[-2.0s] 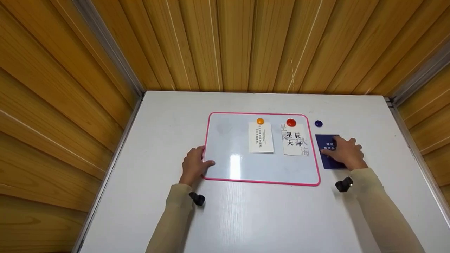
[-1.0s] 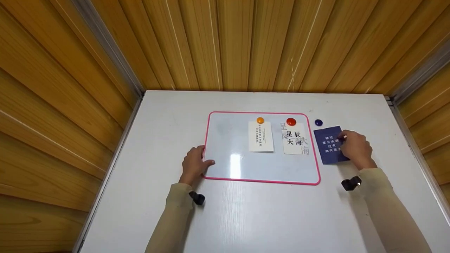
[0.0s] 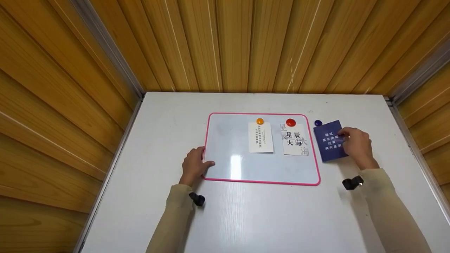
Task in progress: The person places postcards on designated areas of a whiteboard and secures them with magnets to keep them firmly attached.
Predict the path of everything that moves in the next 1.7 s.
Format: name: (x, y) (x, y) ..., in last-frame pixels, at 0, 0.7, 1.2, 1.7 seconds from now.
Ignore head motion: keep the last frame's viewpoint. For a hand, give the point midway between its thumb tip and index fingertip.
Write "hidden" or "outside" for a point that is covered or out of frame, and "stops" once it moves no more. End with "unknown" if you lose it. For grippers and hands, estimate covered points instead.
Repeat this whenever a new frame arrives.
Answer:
dark blue postcard with white text: (331, 141) (332, 139) (329, 134) (323, 130)
right hand: (347, 138) (347, 136) (345, 132) (339, 128)

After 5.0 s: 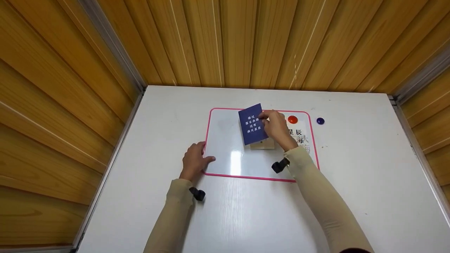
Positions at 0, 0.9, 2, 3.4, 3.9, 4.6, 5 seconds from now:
dark blue postcard with white text: (253, 124) (241, 126) (235, 128) (232, 131) stops
right hand: (265, 121) (252, 123) (246, 126) (240, 133) (240, 136) stops

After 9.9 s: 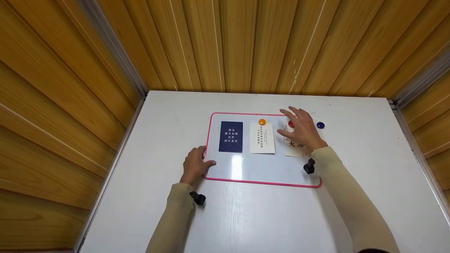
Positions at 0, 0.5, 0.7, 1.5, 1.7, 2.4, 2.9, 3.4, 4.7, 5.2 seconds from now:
right hand: (283, 123) (295, 120) (300, 120) (313, 122) (316, 123) (321, 126) stops

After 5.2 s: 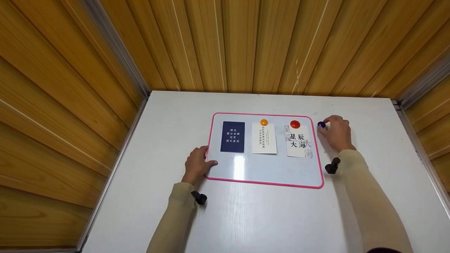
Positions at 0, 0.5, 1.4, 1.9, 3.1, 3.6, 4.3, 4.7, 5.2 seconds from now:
round blue magnet: (321, 124) (318, 121) (306, 117) (299, 116) (279, 112) (269, 111) (259, 111) (254, 111) (247, 113)
right hand: (325, 127) (322, 124) (311, 121) (303, 119) (283, 116) (273, 115) (263, 114) (257, 114) (251, 115)

